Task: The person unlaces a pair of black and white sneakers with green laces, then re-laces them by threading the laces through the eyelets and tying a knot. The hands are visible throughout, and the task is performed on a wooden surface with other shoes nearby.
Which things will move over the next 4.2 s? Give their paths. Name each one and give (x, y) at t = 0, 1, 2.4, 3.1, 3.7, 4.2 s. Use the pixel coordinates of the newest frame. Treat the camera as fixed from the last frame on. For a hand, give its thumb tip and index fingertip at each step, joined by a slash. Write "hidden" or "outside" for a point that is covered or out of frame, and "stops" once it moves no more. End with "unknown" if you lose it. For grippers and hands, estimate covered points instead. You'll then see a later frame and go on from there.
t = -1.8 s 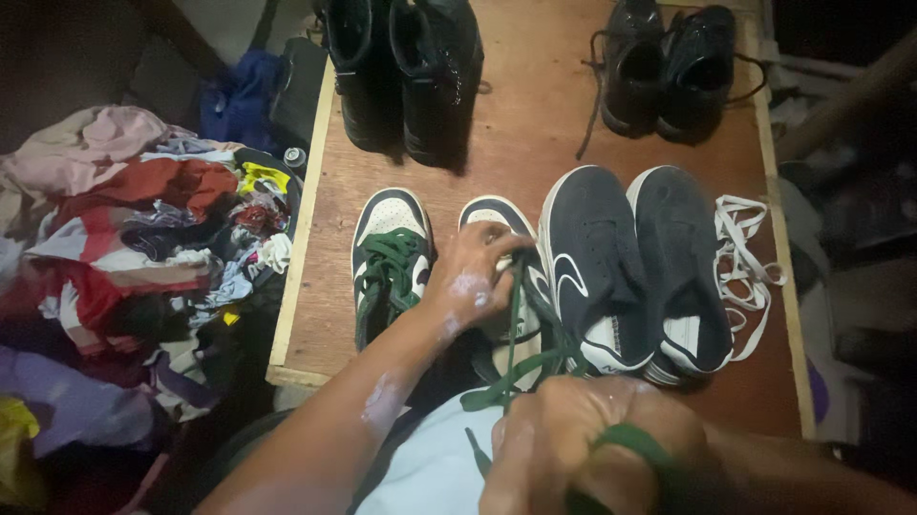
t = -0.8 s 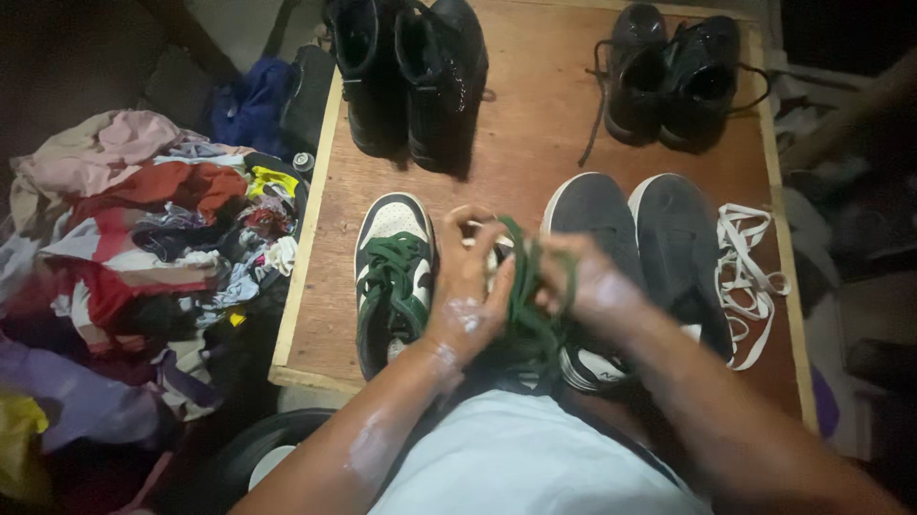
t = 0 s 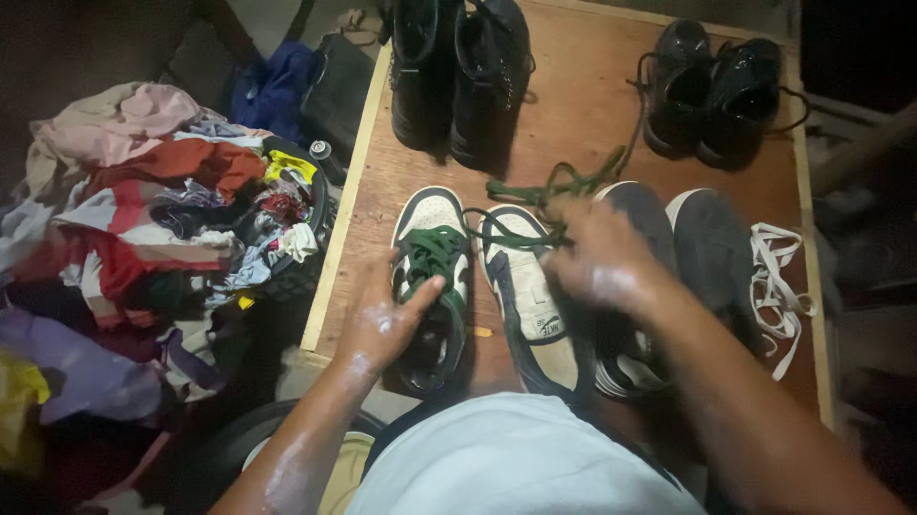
black and white sneaker: (530, 293) (479, 291) (400, 265) stops
black and white sneaker: (430, 286) (419, 194) (548, 307) (560, 312) (528, 312) (511, 309)
green shoelace: (431, 253) (422, 153) (545, 277) (547, 277) (534, 281) (537, 281)
left hand: (440, 282)/(398, 249) (379, 186)/(378, 144) (509, 313)/(507, 264) (558, 337)/(533, 308) (530, 339)/(515, 331) (516, 341)/(506, 330)
right hand: (551, 267)/(557, 206) (496, 270)/(481, 249) (573, 296)/(579, 296) (567, 289)/(568, 299) (581, 289)/(572, 299) (576, 264)/(585, 275)

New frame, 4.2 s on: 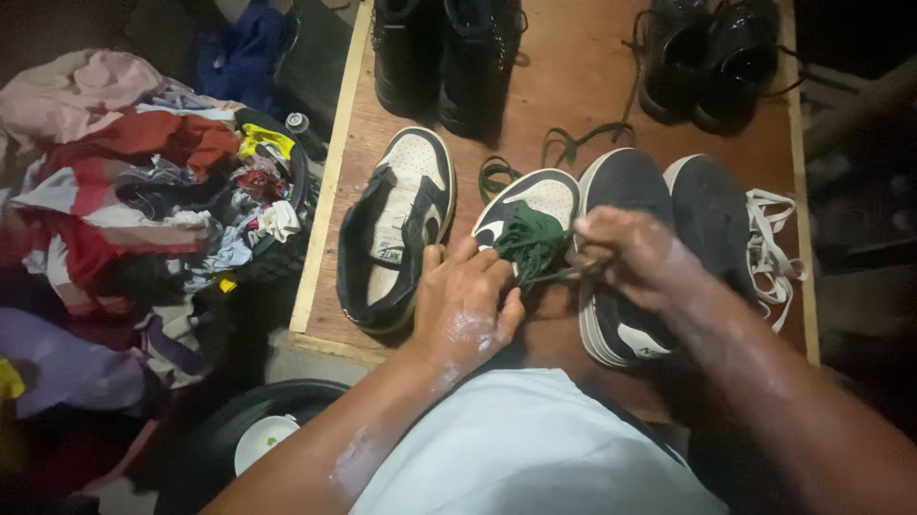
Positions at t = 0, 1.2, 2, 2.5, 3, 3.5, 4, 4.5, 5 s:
black and white sneaker: (516, 262) (497, 254) (515, 253) (515, 259) (527, 265) (522, 259) (521, 261) stops
green shoelace: (533, 240) (519, 229) (517, 235) (518, 240) (516, 225) (513, 234) (519, 220) (525, 211) (548, 239)
left hand: (517, 298)/(506, 288) (502, 281)/(490, 280) (488, 262)/(492, 240) (507, 264)/(505, 259) (509, 236)/(499, 231) (504, 255)/(493, 248) (495, 254)/(485, 252) (510, 262)/(496, 255) (500, 265)/(494, 257)
right hand: (573, 220)/(582, 231) (638, 217)/(649, 207) (519, 247)/(517, 231) (530, 258)/(540, 233) (537, 227)/(544, 212) (514, 237)/(530, 234) (529, 240)/(538, 236) (520, 250)/(531, 246) (543, 211)/(526, 187)

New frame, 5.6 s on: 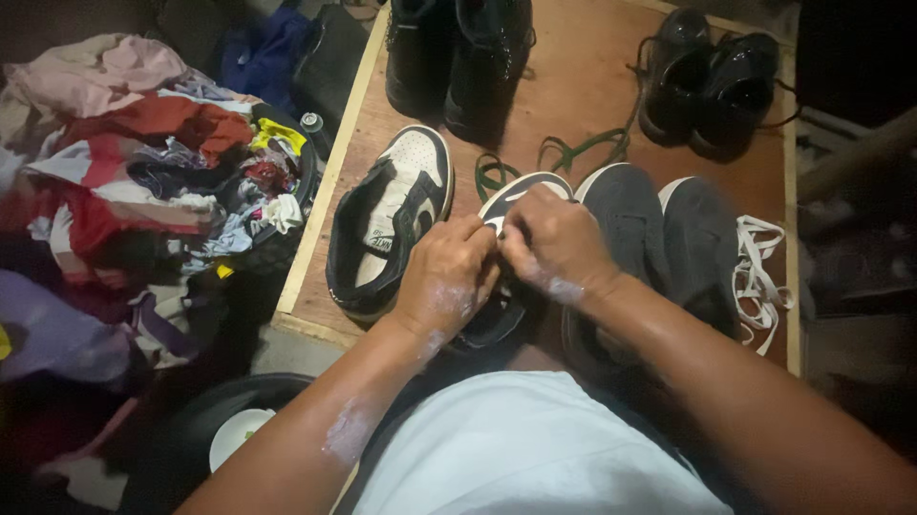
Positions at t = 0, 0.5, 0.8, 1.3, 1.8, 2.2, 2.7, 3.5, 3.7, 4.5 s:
black and white sneaker: (503, 266) (514, 264) (513, 274) (509, 271) (511, 274) (510, 272) (516, 273) (525, 272) stops
green shoelace: (530, 241) (527, 241) (522, 238) (523, 224) (518, 227) (522, 229) (530, 224) (537, 239) (543, 228) (540, 224)
left hand: (493, 262)/(489, 251) (501, 236)/(497, 238) (501, 257)/(496, 258) (497, 264)/(485, 269) (491, 254)/(483, 260) (476, 246)/(483, 267) (496, 253)/(500, 271) (490, 239)/(485, 244) (507, 253)/(499, 252) (498, 254)/(486, 265)
right hand: (511, 228)/(517, 222) (543, 225)/(542, 224) (517, 240)/(512, 229) (512, 264)/(517, 256) (513, 259)/(518, 252) (510, 276)/(516, 264) (507, 278)/(518, 277) (514, 296)/(537, 301) (504, 281)/(530, 283) (512, 270)/(529, 274)

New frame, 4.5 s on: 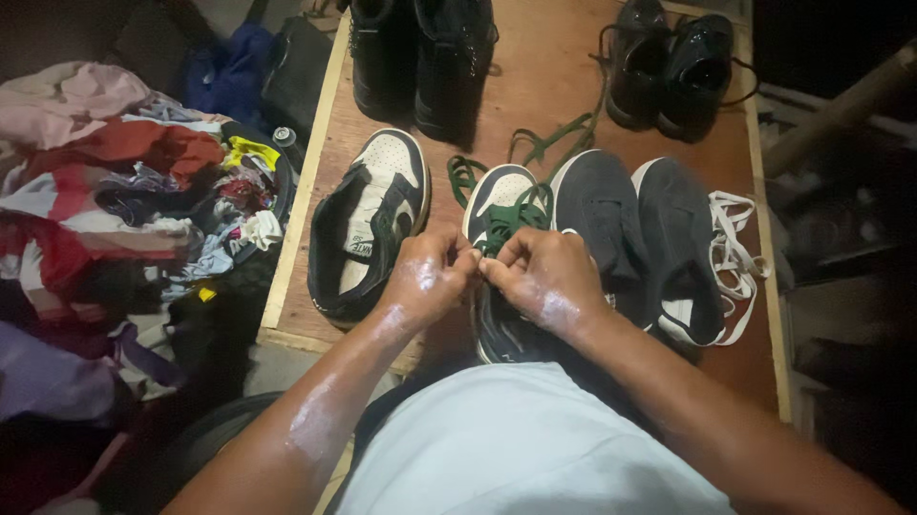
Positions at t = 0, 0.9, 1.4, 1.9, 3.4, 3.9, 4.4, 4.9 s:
green shoelace: (513, 220) (513, 225) (514, 228) (507, 232) (524, 223) (519, 238) (513, 227) (513, 231)
left hand: (475, 253)/(465, 265) (488, 271)/(478, 277) (475, 249)/(459, 254) (446, 238)/(440, 247) (574, 289)/(575, 300) (497, 266)/(484, 265) (488, 247)/(488, 262) (498, 265)/(483, 264)
right hand: (489, 267)/(506, 270) (500, 268)/(507, 282) (499, 265)/(513, 274) (501, 271)/(515, 281) (517, 276)/(513, 263) (582, 276)/(582, 266) (499, 282)/(514, 287) (494, 287)/(515, 293)

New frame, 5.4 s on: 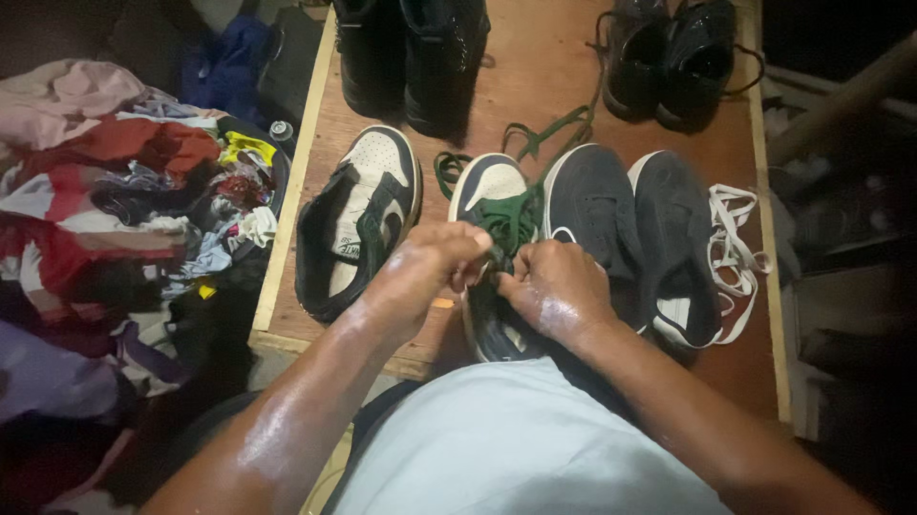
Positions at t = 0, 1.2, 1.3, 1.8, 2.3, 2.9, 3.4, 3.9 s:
black and white sneaker: (500, 259) (499, 265) (498, 264) (495, 263) (494, 261) (487, 264) (482, 267) (479, 267)
green shoelace: (507, 220) (496, 233) (494, 229) (487, 227) (489, 227) (488, 229) (492, 240) (464, 227)
left hand: (486, 239)/(480, 263) (459, 225)/(460, 258) (473, 258)/(455, 233) (492, 251)/(458, 266) (455, 222)/(426, 173) (475, 272)/(471, 254) (459, 258)/(450, 240) (463, 262)/(450, 250)
right hand: (496, 283)/(522, 289) (498, 283)/(524, 291) (495, 282)/(523, 291) (495, 283)/(520, 290) (508, 268)/(520, 273) (496, 280)/(519, 280) (643, 295)/(656, 343) (477, 244)/(473, 235)

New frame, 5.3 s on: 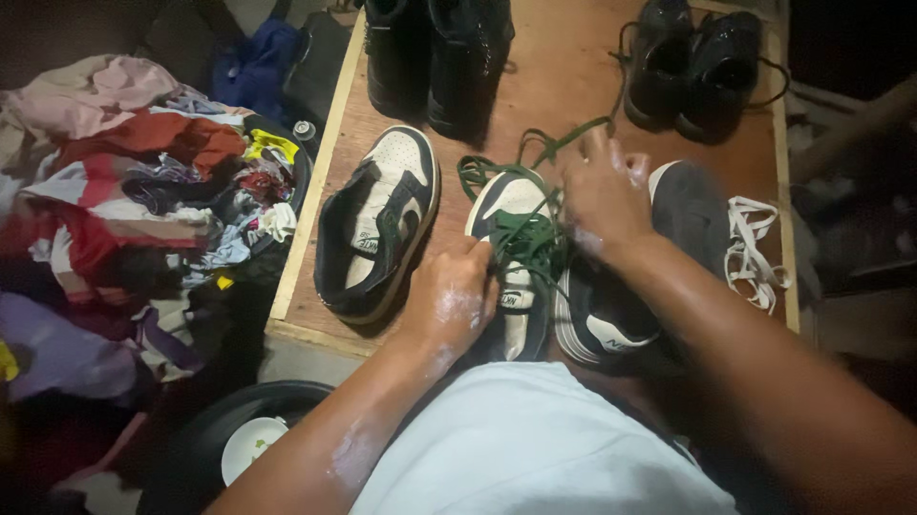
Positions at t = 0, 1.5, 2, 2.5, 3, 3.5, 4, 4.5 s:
left hand: (488, 276)/(485, 265) (492, 285)/(503, 266) (519, 268)/(510, 258) (540, 291)/(521, 280) (516, 290)/(505, 275) (520, 283)/(504, 269) (530, 281)/(514, 270) (536, 274)/(515, 275)
right hand: (559, 189)/(554, 168) (509, 208)/(497, 199) (576, 229)/(584, 219) (548, 249)/(547, 264) (557, 237)/(563, 244) (559, 280)/(572, 271) (625, 228)/(638, 209) (553, 277)/(552, 253)

